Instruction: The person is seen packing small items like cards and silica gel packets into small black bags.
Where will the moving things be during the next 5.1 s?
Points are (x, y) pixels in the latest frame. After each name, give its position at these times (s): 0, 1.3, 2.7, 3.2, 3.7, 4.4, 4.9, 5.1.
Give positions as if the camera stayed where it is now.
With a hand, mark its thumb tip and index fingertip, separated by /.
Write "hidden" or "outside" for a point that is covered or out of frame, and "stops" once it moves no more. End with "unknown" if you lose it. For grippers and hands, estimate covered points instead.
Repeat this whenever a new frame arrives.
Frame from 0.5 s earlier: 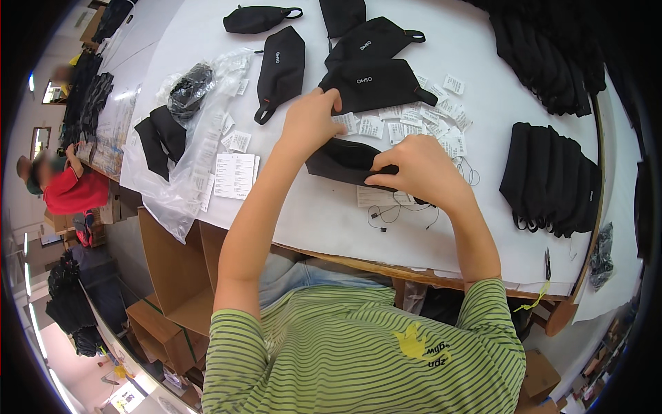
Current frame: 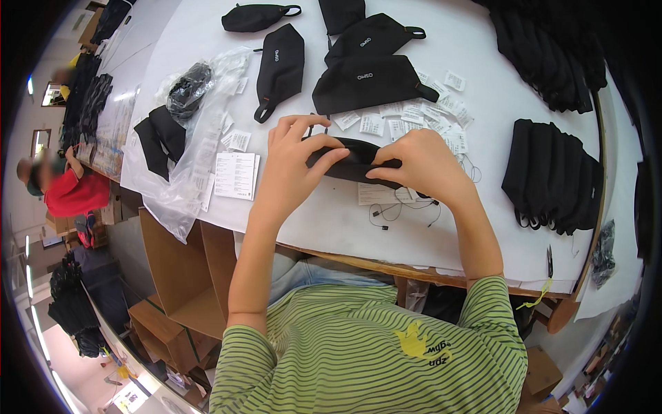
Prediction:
black zippered pouch with loop: (357, 164) (308, 146) (312, 150) (306, 203) (326, 161) (347, 168) (302, 157) (292, 153)
left hand: (339, 153)/(333, 137) (292, 143)/(304, 131) (282, 163)/(306, 140) (248, 236)/(281, 174) (318, 161)/(328, 139) (346, 163)/(348, 148) (281, 139)/(299, 140) (268, 141)/(286, 135)
right hand: (376, 174)/(385, 166) (356, 181)/(339, 145) (354, 180)/(354, 167) (339, 223)/(342, 201) (364, 139)/(349, 127) (377, 130)/(379, 124) (346, 202)/(350, 193) (352, 174)/(362, 151)

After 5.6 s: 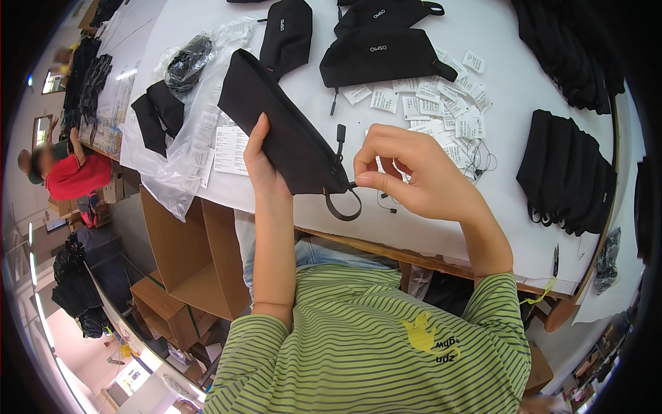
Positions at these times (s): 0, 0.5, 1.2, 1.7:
black zippered pouch with loop: (284, 126) (297, 125) (371, 85) (583, 168)
left hand: (252, 116)/(272, 111) (274, 121)/(285, 106) (319, 97)/(357, 75) (381, 71)/(373, 31)
right hand: (363, 180)/(371, 176) (366, 165)/(361, 154) (398, 150)/(411, 65) (539, 135)/(554, 109)

